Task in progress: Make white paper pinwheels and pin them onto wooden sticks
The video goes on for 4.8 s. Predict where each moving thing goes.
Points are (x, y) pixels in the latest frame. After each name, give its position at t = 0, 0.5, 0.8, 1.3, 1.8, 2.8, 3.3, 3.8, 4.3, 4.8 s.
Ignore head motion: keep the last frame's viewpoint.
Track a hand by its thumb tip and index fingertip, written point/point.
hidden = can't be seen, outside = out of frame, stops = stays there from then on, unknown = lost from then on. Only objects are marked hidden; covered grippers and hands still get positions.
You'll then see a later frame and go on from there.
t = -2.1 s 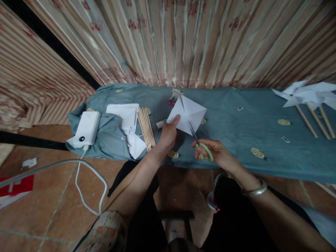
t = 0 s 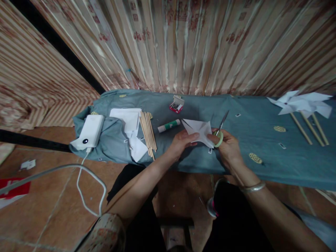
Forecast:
white paper square with diagonal cuts: (200, 132) (194, 131) (192, 130) (181, 117) (188, 120) (188, 120) (189, 121) (190, 122) stops
green-handled scissors: (219, 131) (213, 129) (208, 130) (200, 149) (201, 147) stops
left hand: (199, 133)/(199, 131) (207, 142)/(205, 135) (194, 136)/(192, 133) (183, 122)/(180, 119) (188, 126)/(186, 124) (187, 127)/(185, 124) (189, 128)/(187, 126) (191, 129)/(188, 127) stops
right hand: (206, 135)/(211, 133) (204, 133)/(209, 131) (200, 135)/(206, 132) (198, 155)/(195, 154) (199, 154)/(195, 155) (198, 155)/(195, 155) (197, 155)/(195, 154) stops

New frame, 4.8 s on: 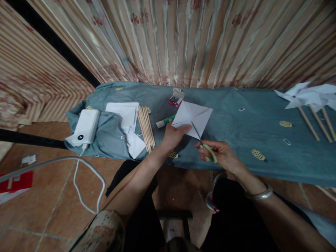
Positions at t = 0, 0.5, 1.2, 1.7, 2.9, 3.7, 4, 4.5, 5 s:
white paper square with diagonal cuts: (192, 119) (191, 118) (189, 119) (199, 135) (196, 136) stops
green-handled scissors: (203, 144) (202, 144) (216, 155) (236, 141) (228, 138) stops
green and white glue stick: (167, 122) (167, 122) (167, 122) (167, 122) (170, 120) (210, 126) (214, 118) (213, 121) (207, 124)
white glue stick cap: (159, 125) (159, 125) (159, 125) (159, 125) hidden (172, 130) (169, 124) stops
left hand: (191, 127)/(188, 122) (192, 126)/(188, 123) (190, 126)/(186, 123) (198, 142)/(196, 134) (168, 125)/(169, 121) (179, 131)/(178, 129) (168, 126)/(174, 119) (187, 136)/(191, 131) (201, 158)/(200, 143)
right hand: (197, 151)/(195, 149) (197, 150)/(195, 149) (210, 162)/(211, 158) (236, 148)/(244, 142) (217, 138)/(217, 132) (211, 121)/(206, 127) (209, 123)/(209, 126) (206, 128)/(208, 131) (201, 132)/(205, 133)

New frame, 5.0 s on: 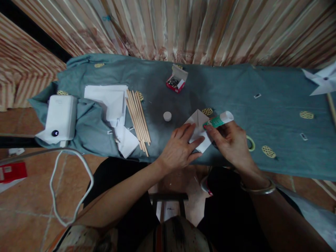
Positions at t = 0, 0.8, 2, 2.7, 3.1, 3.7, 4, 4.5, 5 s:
green and white glue stick: (218, 121) (211, 123) (213, 126) (213, 124) (212, 123) (235, 117) (232, 118) (214, 123) (208, 125)
white glue stick cap: (167, 116) (167, 116) (167, 116) (167, 116) (167, 116) (167, 116) (166, 116) (181, 121) (185, 123)
right hand: (207, 127)/(210, 127) (201, 130)/(205, 127) (204, 133)/(206, 127) (204, 131)/(206, 126) (201, 130)/(205, 128) (235, 116)/(225, 121) (236, 113)/(229, 119) (216, 125)/(218, 121) (212, 128)/(212, 123)

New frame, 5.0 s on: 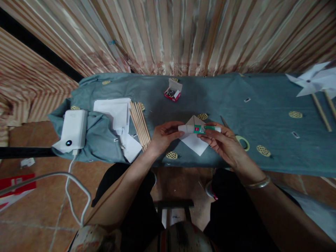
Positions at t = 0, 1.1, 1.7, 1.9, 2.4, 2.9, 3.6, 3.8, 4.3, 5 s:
green and white glue stick: (203, 129) (193, 133) (169, 118) (165, 119) stops
white glue stick cap: (182, 128) (178, 136) (160, 126) (155, 123) stops
left hand: (186, 134)/(183, 125) (188, 138)/(185, 132) (180, 141)/(178, 126) (193, 154)/(195, 147) (195, 149)/(195, 148) (195, 149)/(195, 150) (194, 149)/(197, 146) stops
right hand: (206, 131)/(207, 127) (195, 133)/(195, 135) (208, 143)/(199, 140) (208, 143)/(199, 141) (208, 145)/(199, 142) (200, 148)/(198, 148) (200, 144)/(200, 146) (201, 144)/(200, 146) (201, 143)/(200, 145) (203, 144)/(194, 139)

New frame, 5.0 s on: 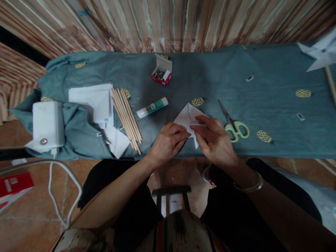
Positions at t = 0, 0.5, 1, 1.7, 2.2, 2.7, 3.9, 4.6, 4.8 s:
left hand: (188, 139)/(192, 136) (187, 139)/(191, 135) (179, 133)/(183, 130) (186, 140)/(185, 138) (187, 145)/(190, 140) stops
right hand: (197, 134)/(187, 129) (197, 135)/(186, 131) (207, 128)/(199, 117) (207, 135)/(194, 130) (195, 137)/(193, 138) (192, 135)/(191, 133) (192, 136)/(191, 137) (192, 137)/(187, 133) (192, 138)/(184, 134)

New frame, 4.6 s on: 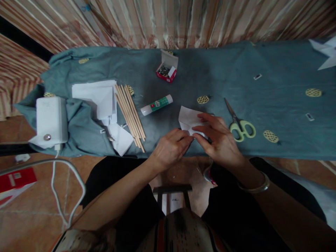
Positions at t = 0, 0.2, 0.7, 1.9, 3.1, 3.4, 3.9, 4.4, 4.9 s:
left hand: (192, 142)/(193, 140) (191, 142)/(193, 140) (191, 143)/(193, 140) (182, 134)/(184, 132) (193, 144)/(192, 142) (191, 142)/(191, 141) (194, 148)/(199, 139) (193, 147)/(196, 143) (192, 146)/(196, 143)
right hand: (196, 135)/(191, 132) (197, 136)/(189, 132) (201, 135)/(190, 130) (209, 125)/(209, 116) (218, 134)/(202, 131) (212, 136)/(201, 132) (200, 139)/(197, 140) (197, 136)/(196, 137) (197, 136)/(197, 137)

